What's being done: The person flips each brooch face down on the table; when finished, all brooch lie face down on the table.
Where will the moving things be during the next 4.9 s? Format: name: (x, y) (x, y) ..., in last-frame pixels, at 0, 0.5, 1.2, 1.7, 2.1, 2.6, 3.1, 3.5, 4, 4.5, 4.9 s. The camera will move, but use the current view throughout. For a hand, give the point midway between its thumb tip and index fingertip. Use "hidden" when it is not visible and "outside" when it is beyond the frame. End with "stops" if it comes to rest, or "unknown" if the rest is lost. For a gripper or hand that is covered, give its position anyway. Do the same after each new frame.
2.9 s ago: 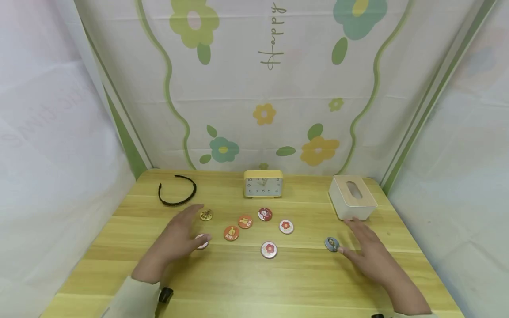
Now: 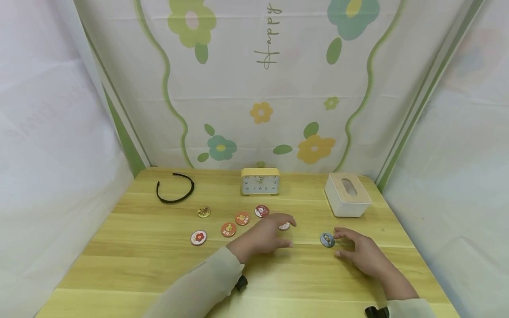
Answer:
left hand: (295, 237) (309, 239) (317, 239) (321, 240) (322, 241) (324, 240) (325, 241) (327, 243) (329, 243) (329, 239) (327, 238)

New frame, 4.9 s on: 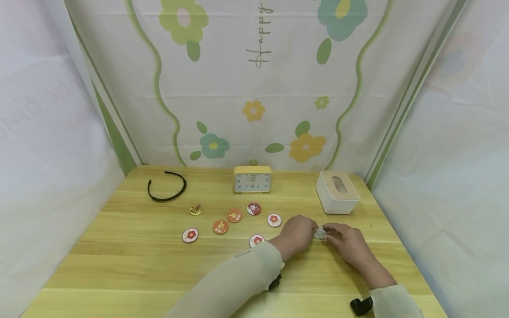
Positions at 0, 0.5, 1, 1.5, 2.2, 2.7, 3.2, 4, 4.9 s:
blue round brooch: (320, 233) (321, 237) (323, 238) (328, 242) (335, 247) stops
left hand: (317, 235) (319, 236) (320, 238) (327, 245) (333, 248) (335, 250) (332, 249) (290, 214) (273, 222)
right hand: (325, 234) (325, 240) (328, 241) (332, 245) (337, 249) stops

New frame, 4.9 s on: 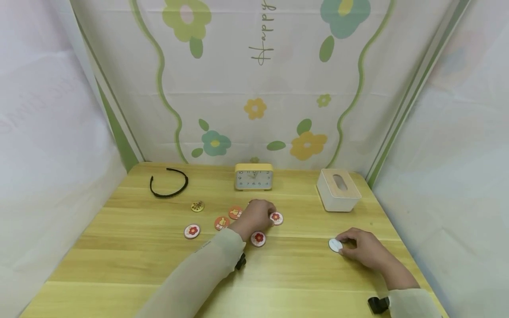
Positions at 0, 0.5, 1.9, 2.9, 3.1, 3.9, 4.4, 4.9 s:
white brooch with red flower: (276, 218) (281, 221) (304, 243) (304, 244) (304, 243) (306, 236) (307, 240) (309, 242)
left hand: (274, 219) (279, 222) (299, 246) (300, 247) (301, 247) (302, 238) (302, 240) (304, 247)
right hand: (339, 249) (339, 249) (338, 248) (306, 248) (306, 248) (310, 241) (311, 243) (313, 245)

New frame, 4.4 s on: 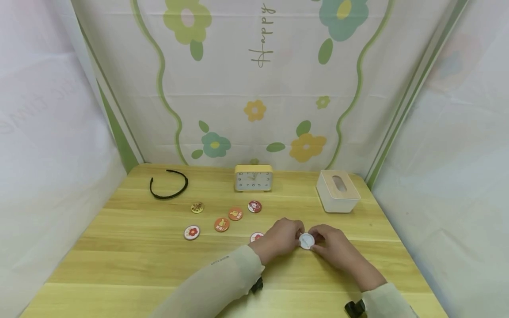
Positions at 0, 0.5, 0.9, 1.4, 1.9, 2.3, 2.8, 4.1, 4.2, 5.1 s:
white brooch with red flower: (256, 238) (256, 238) (256, 238) (257, 238) (259, 239) (260, 238) (266, 239) (285, 241) stops
left hand: (302, 241) (304, 248) (303, 249) (293, 240) (259, 242) (258, 243) (265, 244) (283, 245) (283, 245) (282, 238)
right hand: (310, 244) (312, 245) (312, 246) (312, 246) (312, 245) (313, 246) (312, 246) (287, 246) stops

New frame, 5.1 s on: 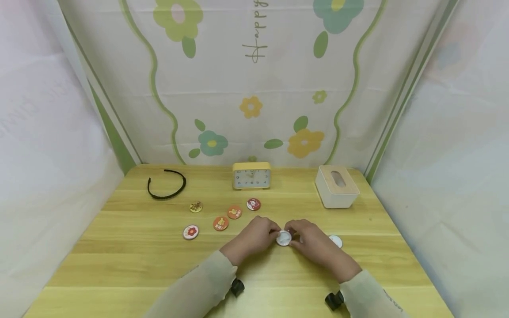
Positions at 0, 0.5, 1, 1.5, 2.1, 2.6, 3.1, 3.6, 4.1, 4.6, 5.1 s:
dark red round brooch: (253, 204) (253, 204) (253, 204) (253, 204) (254, 204) (255, 206) (259, 225) (258, 240) stops
left hand: (281, 236) (279, 241) (280, 241) (278, 235) (255, 204) (255, 208) (259, 228) (258, 243) stops
right hand: (287, 240) (286, 240) (287, 242) (287, 242) (287, 243) (287, 242) (288, 242) (288, 242) (284, 241) (266, 243) (263, 243)

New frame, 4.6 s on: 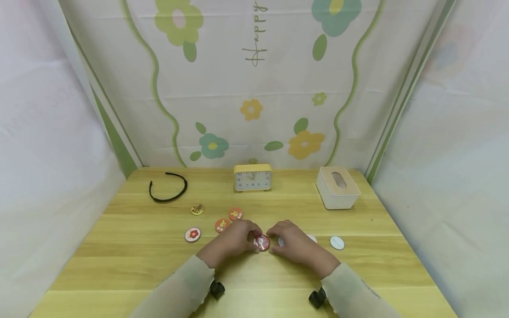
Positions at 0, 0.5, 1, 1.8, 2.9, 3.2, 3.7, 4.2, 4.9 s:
orange round brooch: (235, 214) (235, 214) (235, 214) (235, 214) (235, 213) (236, 213) (236, 213) (243, 228) (241, 241)
left hand: (261, 245) (260, 245) (259, 236) (261, 242) (248, 224) (236, 213) (237, 215) (243, 229) (240, 245)

